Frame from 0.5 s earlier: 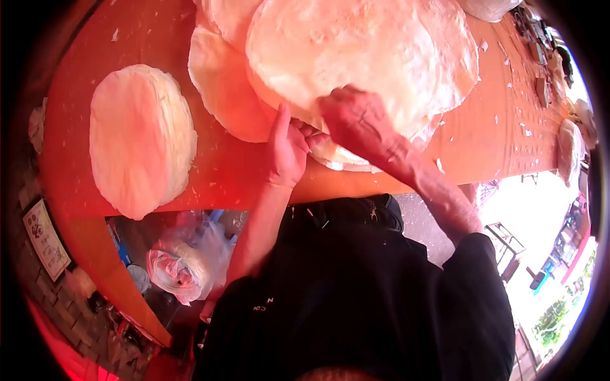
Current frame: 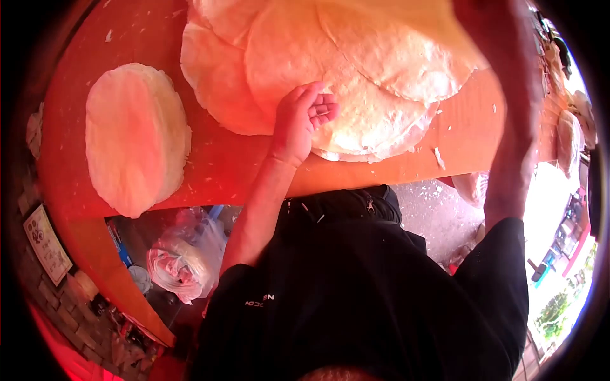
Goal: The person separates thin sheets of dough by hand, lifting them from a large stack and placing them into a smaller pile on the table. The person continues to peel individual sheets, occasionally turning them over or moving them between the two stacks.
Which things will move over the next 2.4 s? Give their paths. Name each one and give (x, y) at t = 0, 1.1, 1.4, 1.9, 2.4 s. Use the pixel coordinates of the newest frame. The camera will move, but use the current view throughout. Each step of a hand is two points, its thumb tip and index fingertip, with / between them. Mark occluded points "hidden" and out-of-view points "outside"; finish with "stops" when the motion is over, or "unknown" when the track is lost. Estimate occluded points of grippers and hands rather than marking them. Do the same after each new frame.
thin round dough sheets: (410, 21) (397, 32) (381, 45) (347, 74) (335, 85)
left hand: (311, 86)/(324, 85) (387, 75)/(387, 68) (311, 127)/(310, 121) (302, 142)/(307, 137) (308, 130)/(315, 125)
right hand: outside (418, 72)/(414, 59) (495, 26)/(497, 23) (371, 121)/(370, 122) (332, 133)/(333, 122)

